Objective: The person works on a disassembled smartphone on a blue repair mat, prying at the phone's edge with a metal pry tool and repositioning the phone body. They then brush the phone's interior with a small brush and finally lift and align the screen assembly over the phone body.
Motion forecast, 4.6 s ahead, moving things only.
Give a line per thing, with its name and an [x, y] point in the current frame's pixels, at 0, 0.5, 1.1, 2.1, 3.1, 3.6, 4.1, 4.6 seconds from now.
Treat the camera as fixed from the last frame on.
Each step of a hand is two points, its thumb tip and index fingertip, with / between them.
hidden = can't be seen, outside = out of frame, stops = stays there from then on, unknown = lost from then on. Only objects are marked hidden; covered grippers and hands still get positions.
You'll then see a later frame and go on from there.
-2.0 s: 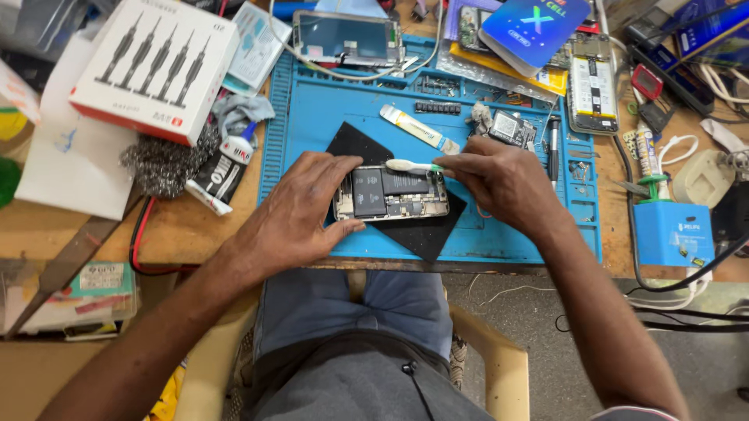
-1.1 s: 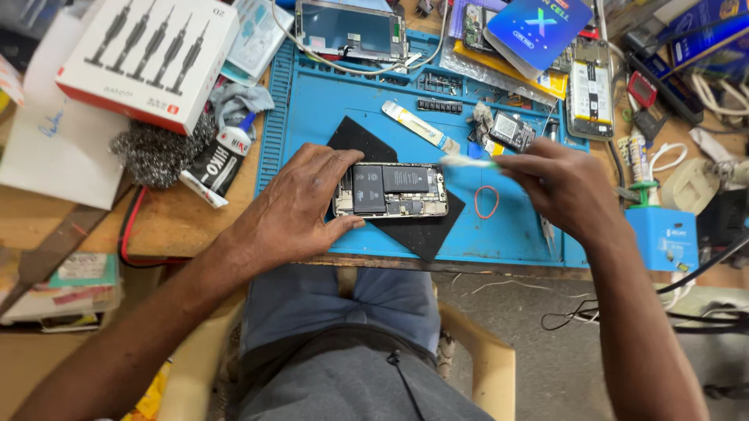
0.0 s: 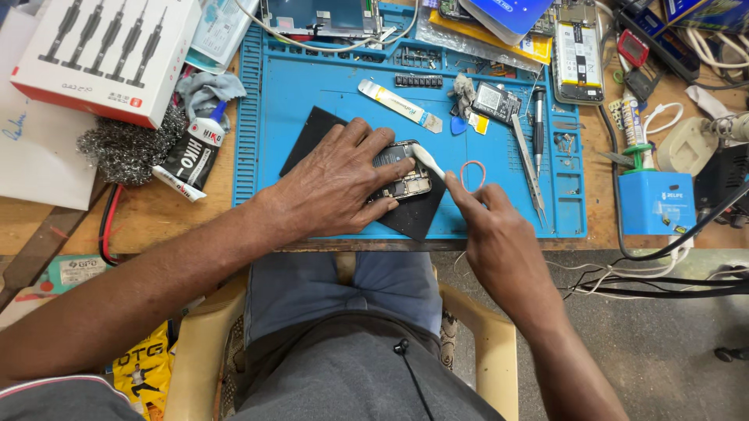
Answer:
opened smartphone body: [380, 178] [383, 179] [383, 177] [384, 181] [385, 178] [378, 183] [494, 323] [348, 200]
green and white toothbrush: [451, 185] [471, 200] [464, 195] [456, 216] [454, 226] [534, 174] [565, 158] [565, 158]
left hand: [392, 207]/[410, 163] [392, 207]/[410, 162] [393, 207]/[422, 170] [395, 206]/[422, 166] [399, 212]/[419, 172] [366, 225]/[370, 144] [398, 307]/[446, 264] [344, 202]/[346, 154]
right hand: [479, 220]/[453, 174] [488, 240]/[466, 195] [489, 241]/[470, 197] [481, 252]/[460, 206] [483, 260]/[462, 219] [542, 196]/[545, 159] [500, 261]/[520, 228] [386, 231]/[375, 196]

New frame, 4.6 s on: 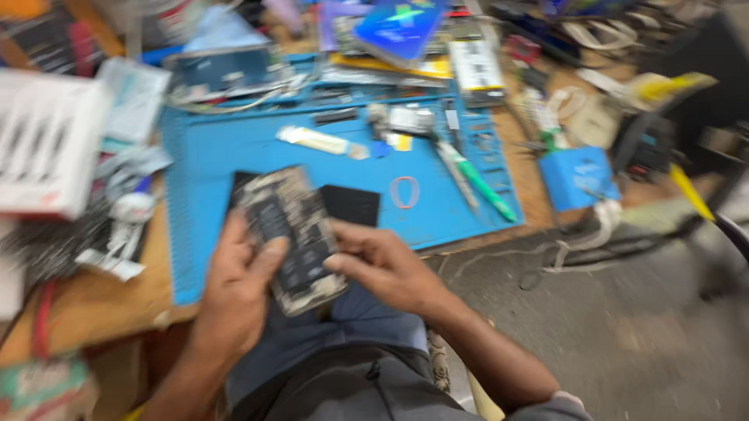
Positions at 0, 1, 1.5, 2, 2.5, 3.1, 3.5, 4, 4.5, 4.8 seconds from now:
opened smartphone body: [290, 240] [302, 216] [297, 220] [300, 221] [305, 219] stops
metal tweezers: [458, 180] [471, 163] [430, 267] [416, 198] [357, 190] [348, 192] [360, 195] [354, 187] [337, 182] [338, 179]
left hand: [286, 242]/[280, 196] [279, 239]/[250, 173] [363, 306]/[361, 296] [310, 287]/[304, 209] [328, 274]/[324, 218] [334, 268]/[321, 227] [334, 267]/[323, 227] [332, 268]/[323, 228] stops
right hand: [334, 261]/[319, 229] [481, 203]/[479, 162] [393, 306]/[401, 261] [367, 193]/[364, 175] [314, 184]/[309, 169] [310, 186]/[302, 172] [312, 181]/[306, 169] [309, 174]/[304, 164] [295, 174]/[288, 164] [292, 177]/[283, 164]

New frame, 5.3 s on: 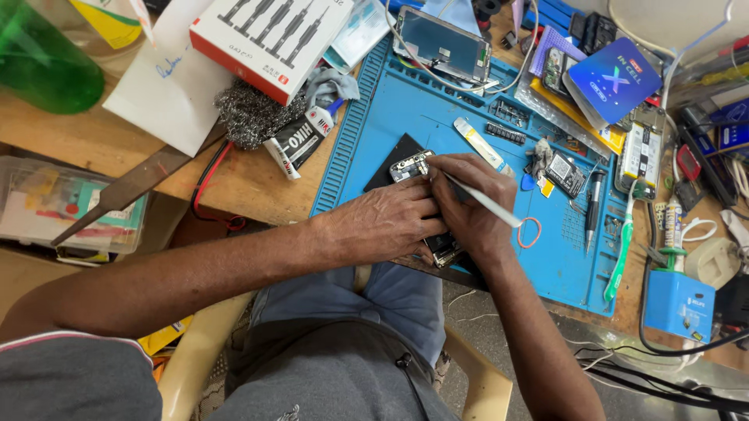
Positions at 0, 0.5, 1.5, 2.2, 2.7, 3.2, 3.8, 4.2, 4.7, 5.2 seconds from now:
metal tweezers: [477, 195] [490, 195] [467, 214] [480, 211] [517, 196] [478, 220] [475, 227] [467, 234] [468, 233] [459, 243]
left hand: [423, 264]/[438, 227] [426, 267]/[445, 225] [405, 229]/[411, 182] [404, 231]/[413, 184] [404, 228]/[415, 180] [421, 266]/[418, 201] stops
right hand: [438, 169]/[436, 157] [440, 171]/[439, 156] [436, 184]/[432, 166] [447, 176]/[443, 160] [478, 167]/[474, 148] [444, 192]/[441, 176] [439, 196]/[437, 180] [436, 198]/[433, 184] [433, 200]/[430, 189] [424, 211]/[418, 199]

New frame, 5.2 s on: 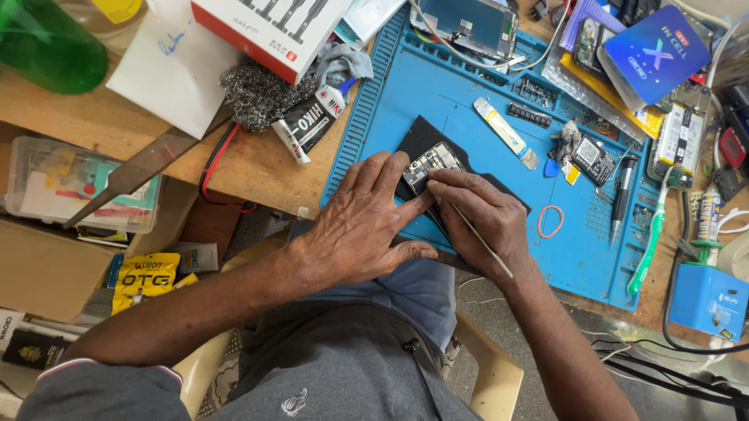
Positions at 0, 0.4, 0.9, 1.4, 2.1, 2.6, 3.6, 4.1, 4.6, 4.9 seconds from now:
metal tweezers: [475, 232] [475, 236] [477, 231] [479, 231] [486, 225] [480, 226] [489, 212] [489, 214] [507, 219] [510, 216]
left hand: [432, 253]/[432, 185] [431, 256]/[429, 189] [426, 262]/[427, 197] [426, 264]/[425, 199] [405, 273]/[409, 196] [417, 267]/[423, 188] [419, 266]/[425, 190] stops
right hand: [440, 197]/[434, 185] [436, 200]/[430, 188] [438, 197]/[432, 186] [434, 199]/[429, 188] [434, 201]/[428, 192] [441, 190]/[437, 179] [456, 174]/[454, 162] [458, 176]/[457, 164] [468, 177]/[465, 164] [470, 177]/[468, 165]

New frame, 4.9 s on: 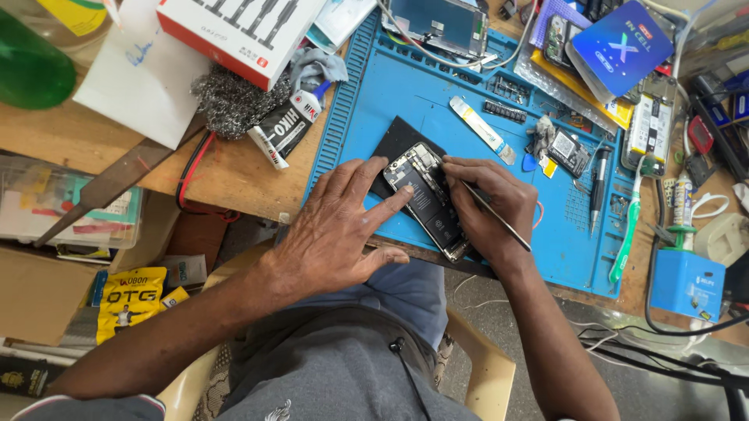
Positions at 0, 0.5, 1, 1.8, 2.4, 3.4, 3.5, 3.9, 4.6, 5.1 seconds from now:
green and white toothbrush: [632, 220] [632, 220] [632, 220] [632, 220] [632, 220] [632, 220] [632, 220] [632, 220] [635, 231] [707, 236]
metal tweezers: [490, 210] [498, 203] [497, 200] [497, 200] [495, 195] [494, 190] [494, 188] [535, 191] [570, 208] [570, 208]
left hand: [405, 261]/[409, 189] [440, 257]/[464, 225] [446, 264]/[463, 224] [445, 262]/[463, 226] [442, 251]/[464, 224] [444, 250]/[465, 226] [444, 251]/[465, 226] [440, 249]/[464, 223] [418, 266]/[445, 231] [420, 268]/[449, 229]
right hand: [450, 174]/[447, 163] [456, 175]/[452, 166] [455, 176]/[452, 167] [453, 176]/[452, 168] [449, 173]/[448, 162] [448, 167]/[445, 157] [448, 166]/[445, 156] [482, 162]/[483, 152] [620, 205]/[628, 204] [675, 225]/[686, 217]

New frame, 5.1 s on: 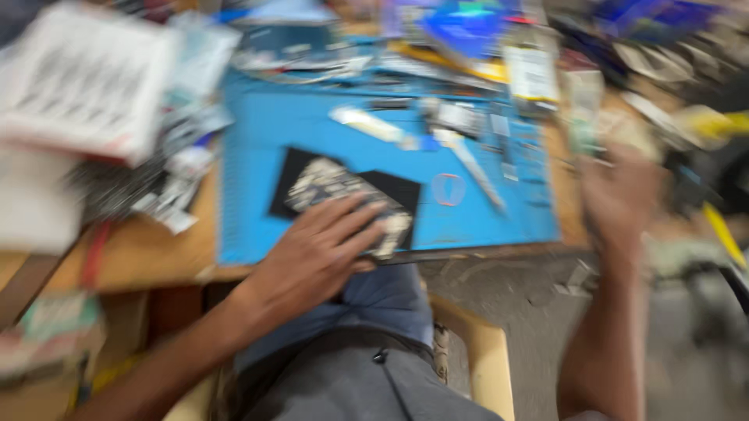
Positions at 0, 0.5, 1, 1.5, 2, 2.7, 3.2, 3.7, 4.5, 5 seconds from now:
green and white toothbrush: [599, 152] [367, 158] [376, 152] [399, 154] [396, 182] [435, 220] [510, 170] [502, 180] stops
left hand: [366, 271]/[379, 226] [376, 252]/[390, 216] [371, 251]/[390, 217] [370, 253]/[388, 217] [367, 258]/[380, 226] [361, 253]/[369, 203] [339, 238]/[347, 185] [336, 236]/[347, 191] [337, 240]/[345, 197] [333, 243]/[334, 183]
right hand: [577, 150]/[584, 140] [398, 167]/[375, 149] [407, 160]/[387, 153] [430, 166]/[402, 157] [429, 193]/[402, 183] [460, 234]/[439, 216] [515, 197]/[511, 169] [390, 211]/[379, 195] [380, 200]/[367, 193] [386, 201]/[376, 186]

